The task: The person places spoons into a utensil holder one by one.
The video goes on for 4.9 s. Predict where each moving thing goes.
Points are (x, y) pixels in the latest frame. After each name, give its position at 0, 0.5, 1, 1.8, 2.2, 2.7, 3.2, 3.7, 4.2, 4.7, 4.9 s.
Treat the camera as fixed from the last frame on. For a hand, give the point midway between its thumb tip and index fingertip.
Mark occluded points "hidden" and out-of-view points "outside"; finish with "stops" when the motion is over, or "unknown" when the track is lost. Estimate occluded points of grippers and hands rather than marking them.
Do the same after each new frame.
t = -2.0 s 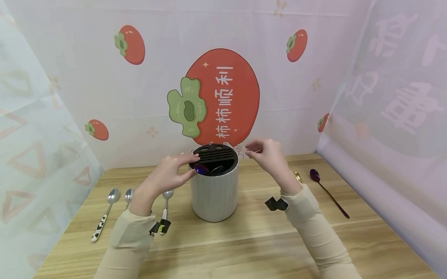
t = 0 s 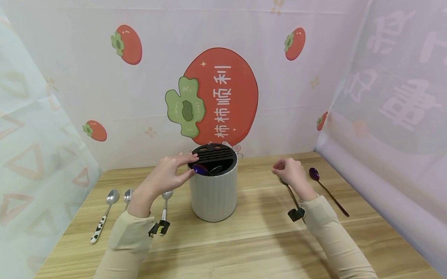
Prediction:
black long-handled spoon: (293, 196) (293, 196) (293, 196) (293, 196) (293, 196) (294, 197) (293, 196) (292, 195) (290, 191) (288, 189) (286, 187)
right hand: (275, 170) (280, 175) (285, 179) (290, 187) (291, 190) (292, 192) (292, 191) (292, 191) (291, 185) (285, 183) (284, 181)

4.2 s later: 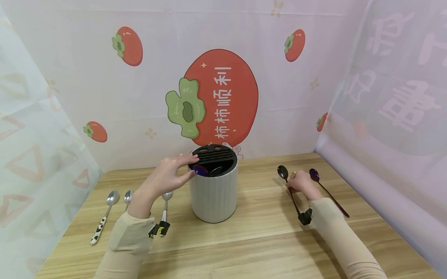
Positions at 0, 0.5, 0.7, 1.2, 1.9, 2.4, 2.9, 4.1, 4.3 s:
black long-handled spoon: (291, 192) (288, 190) (286, 188) (284, 183) (279, 177) (273, 173) (269, 168) (258, 158) (257, 156)
right hand: (292, 186) (285, 184) (284, 181) (281, 176) (277, 169) (272, 164) (267, 160) (256, 150) (255, 148)

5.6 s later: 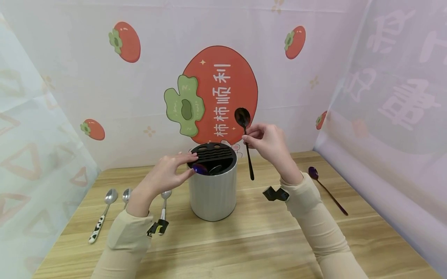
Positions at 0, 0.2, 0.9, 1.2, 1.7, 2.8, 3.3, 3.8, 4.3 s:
black long-handled spoon: (247, 144) (245, 142) (238, 134) (234, 131) (232, 125) (229, 132) (229, 136) (229, 140) (229, 143)
right hand: (244, 136) (242, 135) (235, 127) (232, 123) (228, 116) (227, 125) (229, 131) (228, 136) (228, 142)

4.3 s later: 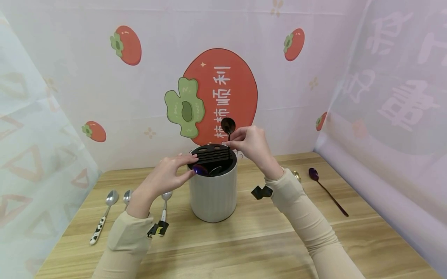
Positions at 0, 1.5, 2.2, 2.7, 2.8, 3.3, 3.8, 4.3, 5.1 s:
black long-handled spoon: (229, 144) (208, 168) stops
right hand: (227, 143) (264, 157) (276, 166) (284, 171) (285, 171) (291, 175) (298, 181) (304, 186) (304, 191)

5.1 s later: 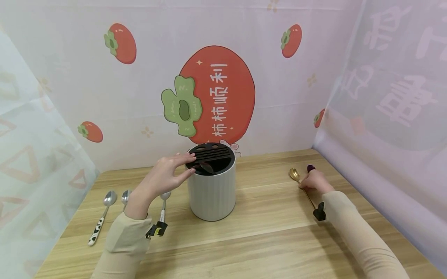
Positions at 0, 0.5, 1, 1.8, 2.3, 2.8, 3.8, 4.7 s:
gold long-handled spoon: (307, 194) (306, 193) (303, 194) (300, 190) (298, 186) (297, 185) (289, 179) (281, 173)
right hand: (303, 188) (302, 189) (300, 189) (300, 184) (297, 181) (296, 179) (288, 172) (279, 165)

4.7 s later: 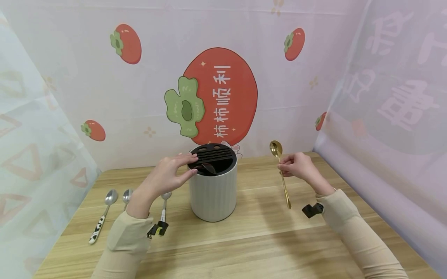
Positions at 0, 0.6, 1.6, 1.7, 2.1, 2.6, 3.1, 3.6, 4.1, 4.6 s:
gold long-handled spoon: (282, 174) (277, 170) (269, 163) (269, 163) (264, 159) (259, 154) (253, 147) (248, 140) (244, 134) (238, 128)
right hand: (280, 167) (276, 163) (268, 156) (267, 156) (262, 153) (257, 148) (251, 143) (248, 135) (243, 129) (237, 123)

